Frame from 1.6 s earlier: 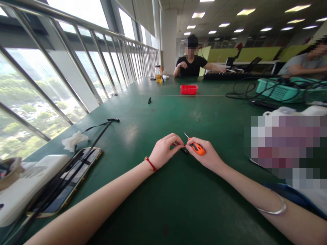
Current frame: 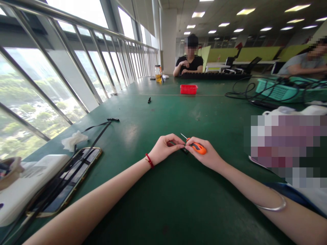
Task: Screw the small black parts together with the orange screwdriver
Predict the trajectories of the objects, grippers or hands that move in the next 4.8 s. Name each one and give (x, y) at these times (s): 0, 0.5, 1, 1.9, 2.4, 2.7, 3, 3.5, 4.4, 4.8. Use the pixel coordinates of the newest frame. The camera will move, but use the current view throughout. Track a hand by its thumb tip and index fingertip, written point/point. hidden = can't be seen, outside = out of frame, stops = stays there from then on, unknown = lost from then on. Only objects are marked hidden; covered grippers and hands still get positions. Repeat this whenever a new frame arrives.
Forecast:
orange and black screwdriver: (195, 145) (195, 144) (193, 144) (193, 145) (194, 146) (194, 146) (194, 146) (194, 147) (205, 143) (216, 146)
small flat black plastic piece: (171, 145) (171, 145) (178, 142) (182, 146) (181, 148) (181, 148) (181, 147) (180, 148) (179, 147) (177, 147)
left hand: (185, 146)/(184, 146) (184, 148)/(186, 146) (180, 144)/(180, 143) (181, 149)/(181, 148) stops
right hand: (187, 148)/(188, 150) (187, 147)/(189, 151) (185, 152)/(186, 147) (188, 151)/(185, 147) (188, 151)/(186, 148) (188, 151)/(186, 148) (188, 151)/(185, 148) (188, 150)/(187, 150) (197, 142)/(194, 140) (210, 151)/(211, 145)

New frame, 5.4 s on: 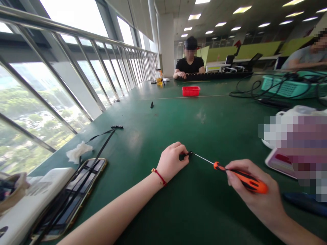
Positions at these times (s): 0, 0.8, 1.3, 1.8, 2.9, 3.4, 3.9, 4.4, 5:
orange and black screwdriver: (232, 174) (231, 174) (232, 175) (231, 173) (230, 161) (230, 168) (230, 168) (229, 169) (230, 165)
right hand: (226, 172)/(227, 171) (225, 173)/(226, 173) (227, 174)/(228, 175) (230, 172)/(233, 166) (233, 165)/(238, 154) (229, 164)/(234, 155) (227, 166)/(229, 160) (224, 167)/(229, 160) (225, 167)/(231, 153)

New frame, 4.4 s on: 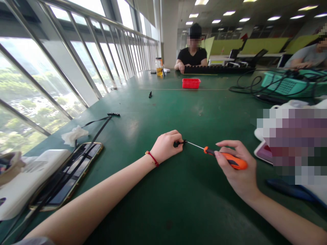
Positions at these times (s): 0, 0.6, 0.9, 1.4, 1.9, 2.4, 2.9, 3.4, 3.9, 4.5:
orange and black screwdriver: (218, 154) (219, 151) (218, 154) (219, 150) (217, 155) (217, 155) (217, 152) (215, 163) (212, 161) (213, 159)
right hand: (214, 152)/(218, 147) (214, 153)/(221, 140) (214, 154)/(218, 147) (215, 153)/(222, 140) (212, 154)/(219, 140) (212, 154)/(214, 148) (213, 155)/(217, 145) (211, 164)/(209, 164) (208, 164)/(206, 162) (209, 162)/(212, 149)

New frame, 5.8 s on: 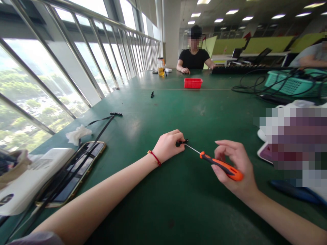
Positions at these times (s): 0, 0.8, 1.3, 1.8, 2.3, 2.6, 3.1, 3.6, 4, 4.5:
right hand: (211, 163)/(215, 148) (211, 164)/(215, 150) (211, 164)/(213, 153) (212, 164)/(215, 148) (209, 165)/(209, 153) (209, 166)/(210, 152) (211, 164)/(210, 155) (211, 164)/(211, 149) (209, 165)/(210, 151) (210, 166)/(208, 153)

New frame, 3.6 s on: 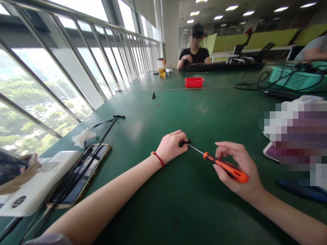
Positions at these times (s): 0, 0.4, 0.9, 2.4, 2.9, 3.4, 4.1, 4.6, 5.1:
orange and black screwdriver: (218, 163) (217, 164) (218, 162) (219, 160) (218, 163) (219, 147) (213, 152) stops
small black plastic clip body: (188, 142) (188, 142) (188, 142) (188, 142) (188, 142) (196, 142) (204, 154) stops
small flat black plastic piece: (182, 144) (182, 144) (182, 144) (182, 144) (182, 144) (191, 143) (199, 152) stops
left hand: (184, 145)/(187, 145) (184, 145)/(186, 145) (184, 145)/(186, 145) (185, 145)/(186, 145) (185, 145)/(186, 145) (191, 146)/(192, 146) (202, 156)/(201, 154) (200, 153)/(201, 151) (200, 154)/(201, 154)
right hand: (215, 164)/(215, 149) (213, 165)/(214, 150) (214, 165)/(212, 153) (216, 162)/(217, 153) (215, 165)/(215, 151) (210, 153)/(209, 147) (207, 157)/(206, 155) (207, 157)/(205, 155) (208, 155)/(206, 154)

